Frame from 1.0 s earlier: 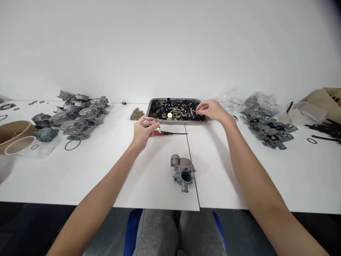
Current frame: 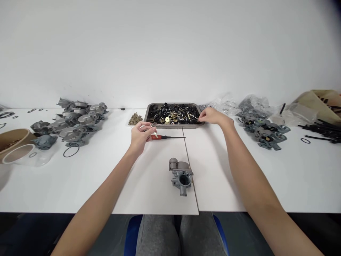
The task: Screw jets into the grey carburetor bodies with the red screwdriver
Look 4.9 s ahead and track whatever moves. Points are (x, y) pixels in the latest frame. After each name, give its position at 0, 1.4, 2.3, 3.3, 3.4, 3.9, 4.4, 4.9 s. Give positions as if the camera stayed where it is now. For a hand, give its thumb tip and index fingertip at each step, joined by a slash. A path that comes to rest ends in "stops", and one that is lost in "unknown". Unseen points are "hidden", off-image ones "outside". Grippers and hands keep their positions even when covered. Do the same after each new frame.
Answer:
metal shaft with black lever: (153, 131) (144, 126) (146, 128) (165, 139) (166, 140) (167, 146) (167, 145) (166, 143)
left hand: (157, 127)/(150, 126) (149, 122)/(141, 124) (154, 125)/(154, 125) (169, 145)/(171, 134) (167, 146)/(172, 134) (173, 152)/(174, 135) (172, 151)/(174, 134) (172, 149)/(172, 131)
right hand: (201, 121)/(200, 122) (153, 129)/(152, 127) (155, 123)/(155, 124) (174, 133)/(175, 131) (175, 131)/(176, 129) (166, 143)/(167, 140) (166, 148)/(163, 143) (169, 146)/(163, 143)

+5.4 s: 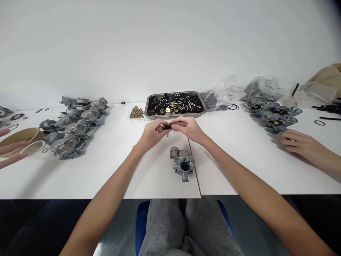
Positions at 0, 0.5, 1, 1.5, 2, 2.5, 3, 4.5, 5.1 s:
metal shaft with black lever: (167, 127) (168, 127) (161, 161) (162, 159) (170, 165) (169, 164) (168, 164) (173, 169) (170, 170)
left hand: (170, 131)/(168, 124) (168, 129)/(166, 125) (163, 162)/(158, 162) (164, 160)/(159, 160) (172, 171)/(169, 166) (168, 166)/(168, 163) (166, 166)/(166, 162) (170, 173)/(173, 171) (165, 174)/(167, 168)
right hand: (171, 127)/(170, 124) (172, 122)/(169, 122) (164, 147)/(169, 152) (163, 146)/(165, 148) (162, 140)/(166, 142) (160, 143)/(164, 147) (160, 144)/(165, 149) (160, 144)/(164, 149) (163, 142)/(166, 148)

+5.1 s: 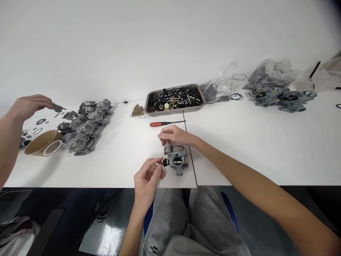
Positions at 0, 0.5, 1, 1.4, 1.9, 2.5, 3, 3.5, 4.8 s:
red screwdriver: (164, 123) (164, 123) (163, 124) (163, 123) (160, 122) (118, 103) (122, 110) stops
round brass plate: (166, 105) (166, 105) (166, 105) (166, 105) (165, 105) (181, 126) stops
left hand: (160, 166)/(163, 160) (162, 128)/(162, 125) (161, 126)/(162, 126) (160, 127)/(161, 126) (157, 124)/(157, 125) (108, 103)/(113, 106) (120, 105)/(123, 109) stops
right hand: (158, 137)/(162, 143) (177, 111)/(182, 121) (172, 118)/(174, 124) (167, 105)/(167, 103) (163, 105)/(164, 104) (178, 126)/(181, 126) stops

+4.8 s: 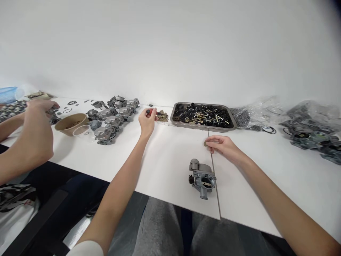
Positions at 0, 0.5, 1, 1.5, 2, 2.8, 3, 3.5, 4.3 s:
red screwdriver: (152, 113) (152, 106) (157, 108) (157, 109) (166, 114) (183, 128) stops
round brass plate: (206, 143) (206, 162) (205, 180) stops
small brass screw: hidden (171, 108) (176, 112) (176, 113) (186, 124) (205, 143) (206, 143) (207, 141) (209, 142)
left hand: (156, 108)/(156, 111) (145, 98)/(147, 106) (151, 99)/(150, 108) (150, 99)/(151, 107) (162, 103)/(161, 111) (180, 116)/(178, 122) (180, 116)/(179, 122) (177, 114)/(178, 120) (181, 118)/(180, 122)
right hand: (206, 143)/(206, 142) (209, 162)/(205, 159) (207, 182)/(208, 185) (203, 174)/(197, 168) (201, 144)/(200, 142) (201, 149)/(202, 145) (202, 146)/(202, 146) (207, 142)/(206, 140) (209, 142)/(208, 138)

